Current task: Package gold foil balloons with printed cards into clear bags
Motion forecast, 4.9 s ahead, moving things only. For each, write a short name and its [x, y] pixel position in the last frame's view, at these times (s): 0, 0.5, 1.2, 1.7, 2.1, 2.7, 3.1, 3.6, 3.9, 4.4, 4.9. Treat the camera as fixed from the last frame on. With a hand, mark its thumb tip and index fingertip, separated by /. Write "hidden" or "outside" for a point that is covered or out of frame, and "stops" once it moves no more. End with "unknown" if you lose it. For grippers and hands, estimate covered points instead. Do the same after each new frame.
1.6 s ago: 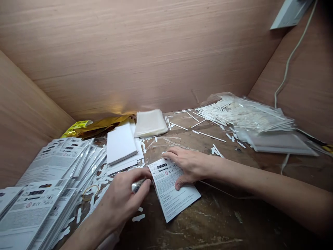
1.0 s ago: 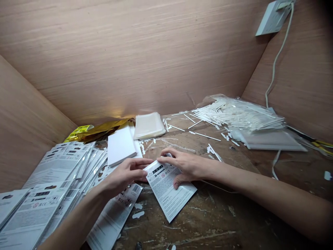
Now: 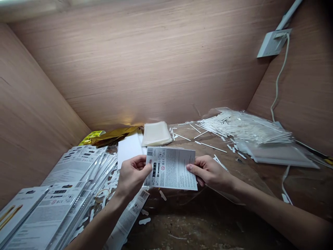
printed card with folded balloon: [171, 168] [182, 161] [190, 139] [184, 168] [176, 153] [188, 165] [184, 166] [182, 155] [179, 157] [177, 160] [178, 161]
clear plastic bag: hidden hidden [148, 135] [150, 151] [150, 153] [150, 154] [149, 159] [145, 150] [145, 151] [144, 147] [144, 144]
left hand: [154, 165]/[156, 159] [149, 151]/[157, 159] [147, 126]/[146, 128] [156, 144]/[152, 140] [176, 182]/[181, 172] [156, 154]/[156, 152] [155, 156]/[155, 150] [153, 154]/[159, 149] [157, 158]/[159, 153] [154, 157]/[153, 151] [155, 157]/[152, 151]
right hand: [186, 167]/[194, 179] [196, 158]/[205, 168] [202, 145]/[205, 154] [201, 166]/[197, 170] [191, 156]/[191, 163] [202, 159]/[211, 167] [197, 161]/[203, 169] [198, 153]/[198, 162] [194, 157]/[196, 167] [191, 163]/[198, 174] [195, 161]/[198, 172]

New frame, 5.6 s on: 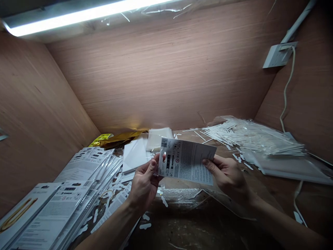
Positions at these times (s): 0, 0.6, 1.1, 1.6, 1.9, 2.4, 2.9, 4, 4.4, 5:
printed card with folded balloon: [186, 160] [178, 165] [175, 168] [169, 171] [164, 170] [164, 166] [157, 160] [163, 168] [164, 168] [172, 177]
clear plastic bag: [155, 151] [153, 155] [158, 158] [164, 167] [164, 170] [165, 168] [158, 162] [164, 170] [165, 169] [173, 179]
thin white straw: hidden hidden hidden hidden hidden hidden [229, 177] [195, 162] [198, 161] hidden
left hand: [156, 160]/[161, 154] [158, 161]/[158, 157] [155, 159]/[154, 156] [164, 166]/[164, 161] [169, 168]/[168, 164] [167, 167]/[163, 159] [156, 160]/[155, 154] [161, 164]/[161, 160] [163, 166]/[162, 161] [172, 172]/[171, 168]
right hand: [203, 161]/[201, 170] [195, 168]/[200, 181] [191, 172]/[201, 186] [186, 177]/[193, 194] [186, 175]/[189, 185] [185, 174]/[186, 184] [226, 166]/[233, 167] [213, 159]/[205, 160] [211, 158]/[207, 161] [200, 175]/[192, 164]

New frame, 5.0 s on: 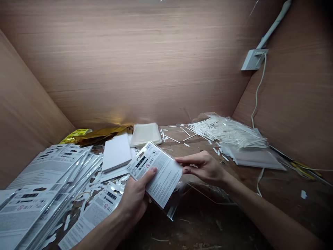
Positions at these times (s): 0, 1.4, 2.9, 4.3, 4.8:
printed card with folded balloon: [155, 173] [158, 172] [156, 171] [159, 174] [159, 181]
left hand: [155, 168]/[155, 164] [163, 188]/[165, 188] [161, 189]/[165, 190] [155, 190]/[155, 195] [156, 200]/[155, 207]
right hand: [183, 169]/[176, 159] [178, 166]/[176, 169] [171, 198]/[163, 201] [175, 176]/[176, 177] [191, 166]/[188, 165]

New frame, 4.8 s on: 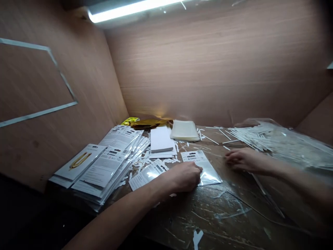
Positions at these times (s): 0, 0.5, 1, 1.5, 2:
printed card with folded balloon: [201, 167] [197, 169] [197, 168] [162, 171] [133, 163]
clear plastic bag: [201, 167] [197, 169] [197, 168] [162, 171] [133, 163]
bagged balloon card pack: [147, 175] [147, 175] [154, 188] [161, 156] [137, 166]
left hand: [197, 181]/[196, 187] [187, 177]/[187, 178] [159, 193]/[149, 173] [154, 148]/[158, 160] [126, 154]/[134, 150]

